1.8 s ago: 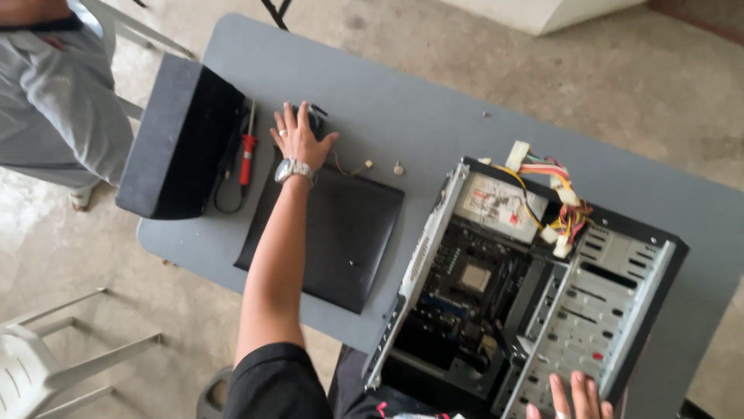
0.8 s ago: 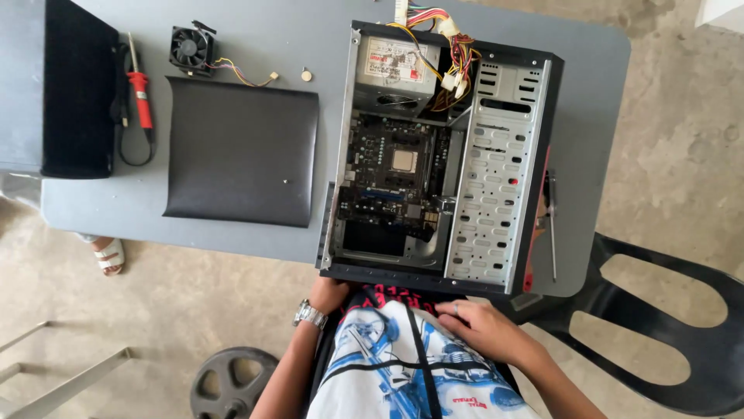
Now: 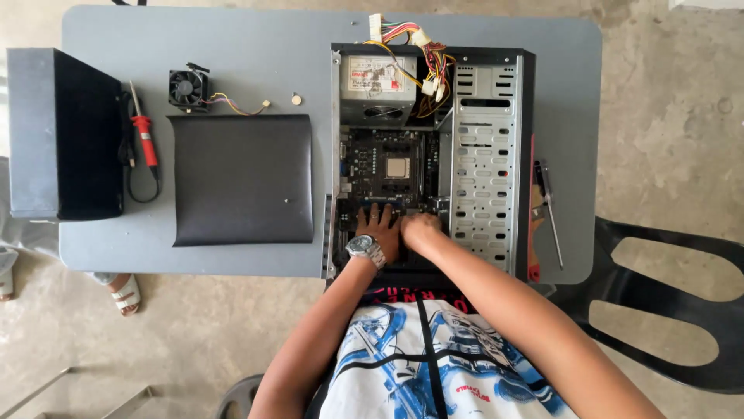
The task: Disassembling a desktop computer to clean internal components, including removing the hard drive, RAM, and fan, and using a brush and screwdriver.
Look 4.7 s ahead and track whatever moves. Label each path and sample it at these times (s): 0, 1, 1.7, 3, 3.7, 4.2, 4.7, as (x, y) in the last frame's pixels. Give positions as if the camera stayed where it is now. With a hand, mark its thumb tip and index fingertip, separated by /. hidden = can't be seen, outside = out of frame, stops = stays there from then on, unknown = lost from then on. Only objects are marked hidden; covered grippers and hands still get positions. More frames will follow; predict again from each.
hard drive with green circuit board: hidden hidden hidden hidden (417, 199) (344, 200) (344, 212)
coiled black SATA cable: hidden hidden (280, 191) (321, 195) stops
left hand: (398, 245)/(399, 220) (394, 250)/(403, 229) (305, 213)/(296, 202) (432, 208)/(440, 191) (345, 231)/(349, 209) (321, 190)/(308, 174) (326, 209)/(324, 194)
right hand: (408, 223)/(408, 225) (425, 220)/(428, 220) (455, 224)/(460, 199) (490, 211)/(500, 191) (462, 235)/(428, 178) (355, 203)/(355, 183) (335, 186)/(363, 180)

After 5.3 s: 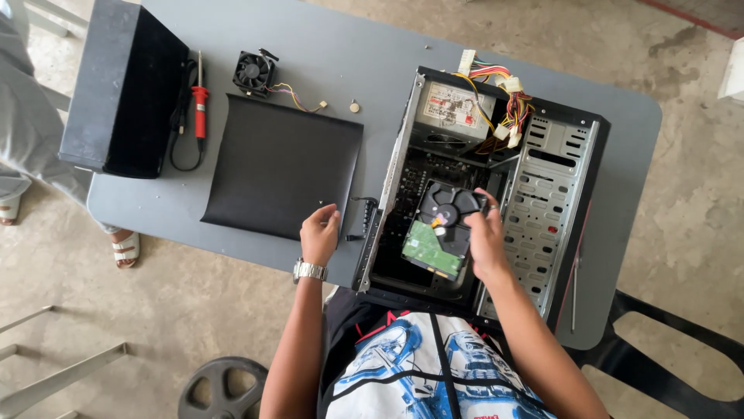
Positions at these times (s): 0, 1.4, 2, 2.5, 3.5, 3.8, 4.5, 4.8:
hard drive with green circuit board: (445, 229) (496, 243) (490, 240) (486, 239) (489, 241) (481, 238) (497, 227) (534, 255)
coiled black SATA cable: (367, 218) (360, 204) (370, 187) (370, 187) (370, 187) (370, 187) (469, 185) (567, 253)
left hand: (336, 214)/(333, 207) (349, 194)/(350, 185) (354, 100)/(352, 99) (353, 106)/(349, 100) (491, 227)/(486, 225) (359, 184)/(353, 181) (469, 219)/(460, 202) (532, 295)/(542, 257)
right hand: (463, 220)/(473, 192) (523, 233)/(521, 213) (512, 224)/(514, 206) (511, 228)/(510, 207) (519, 236)/(519, 221) (523, 236)/(522, 223) (524, 230)/(518, 215) (565, 243)/(560, 246)

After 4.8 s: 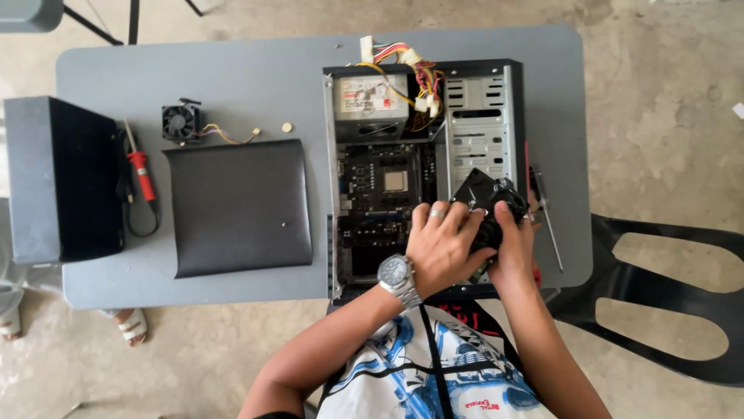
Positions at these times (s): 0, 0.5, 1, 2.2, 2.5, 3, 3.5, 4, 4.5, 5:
hard drive with green circuit board: (482, 209) (624, 97) (539, 71) stops
coiled black SATA cable: (507, 198) (669, 92) (553, 68) (542, 76) stops
left hand: (485, 249)/(480, 209) (328, 231)/(299, 208) (328, 242)/(328, 236) (326, 241)/(324, 237) (325, 243)/(322, 238) (325, 242)/(323, 238) (324, 240)/(323, 237) (328, 241)/(326, 237) (352, 242)/(322, 224) (421, 185)/(413, 148)
right hand: (500, 189)/(504, 193) (672, 83)/(650, 79) (554, 53)/(543, 62) (360, 196)/(360, 194) (358, 195)/(360, 195) (356, 197)/(358, 196) (359, 198)/(358, 195) (562, 154)/(558, 151) (556, 224)/(570, 212) (402, 245)/(411, 231)

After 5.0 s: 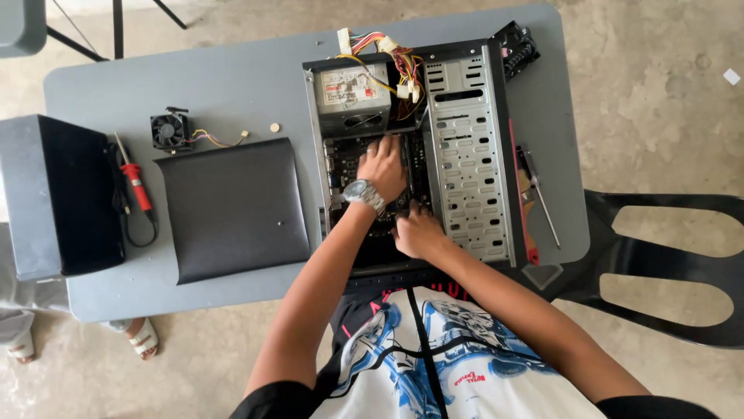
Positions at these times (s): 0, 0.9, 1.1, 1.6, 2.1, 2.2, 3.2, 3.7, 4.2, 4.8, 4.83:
left hand: (407, 173)/(396, 137) (417, 164)/(412, 151) (410, 151)/(412, 150) (415, 146)/(407, 136) (411, 145)/(405, 140) (407, 150)/(403, 141) (403, 136)/(400, 134) (405, 131)/(400, 136) (403, 127)/(395, 136) (417, 159)/(407, 161) (416, 159)/(406, 161)
right hand: (393, 234)/(401, 219) (400, 236)/(402, 224) (400, 234)/(402, 222) (403, 235)/(402, 222) (406, 242)/(402, 218) (403, 241)/(402, 218) (395, 231)/(412, 219) (396, 228)/(413, 205) (389, 230)/(406, 212) (393, 228)/(404, 230) (391, 227)/(403, 230)

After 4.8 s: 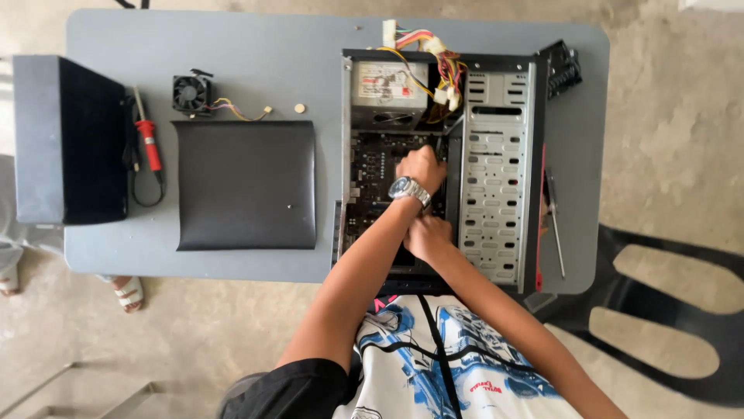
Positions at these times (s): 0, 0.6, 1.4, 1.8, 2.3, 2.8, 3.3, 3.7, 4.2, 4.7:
black RAM stick: hidden (373, 182) (265, 91) (259, 92) stops
small silver screw: (289, 206) (289, 206) (289, 206) (289, 206) (289, 204) hidden hidden hidden (312, 67) (312, 67)
left hand: (443, 165)/(431, 165) (359, 178)/(352, 184) (253, 222)/(221, 217) (254, 224)/(221, 218) (258, 222)/(226, 216) (256, 224)/(223, 218) (248, 221)/(219, 218) (253, 219)/(223, 216) (255, 223)/(225, 220) (290, 229)/(287, 220)
right hand: (405, 229)/(415, 235) (374, 214)/(389, 215) (266, 90)/(278, 96) (263, 100)/(271, 76) (283, 203)/(278, 192) (272, 181)/(269, 181) (322, 42)/(314, 46) (300, 56)/(303, 40) (456, 66)/(455, 50) (559, 218)/(582, 210)

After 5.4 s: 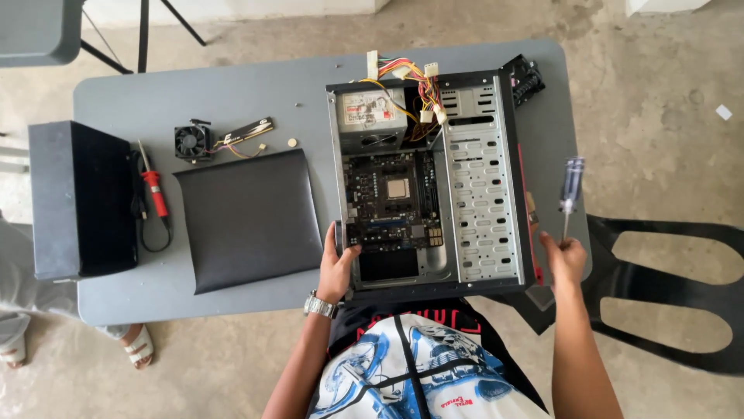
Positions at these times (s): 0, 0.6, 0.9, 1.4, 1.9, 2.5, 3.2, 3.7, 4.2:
open desktop computer case: (430, 184) (422, 192) (432, 189) (449, 191) (456, 189) stops
screwdriver with clear handle: (570, 198) (582, 218) (589, 229) (622, 172) (417, 211) (296, 290) (328, 257) (396, 244) (292, 294)
wooden paintbrush with red tip: (532, 227) (532, 240) (569, 248) (594, 192) (416, 211) (300, 285) (245, 241) (227, 247) (227, 247)
black square mat: (250, 220) (250, 220) (250, 220) (250, 220) (250, 220) (250, 220) (250, 220) (238, 219) (225, 226)
left hand: (357, 245)/(333, 221) (364, 257)/(363, 236) (365, 245)/(353, 245) (447, 290)/(430, 284) (333, 263)/(325, 214) (263, 276)/(281, 270) (251, 258)/(214, 252) (243, 277)/(191, 254) (298, 313)/(296, 289)
right hand: (542, 235)/(552, 248) (527, 264)/(531, 260) (553, 268)/(556, 273) (586, 218)/(600, 220) (444, 241)/(461, 235) (339, 288)/(341, 276) (351, 275)/(357, 282) (371, 239)/(379, 259) (312, 256)/(321, 252)

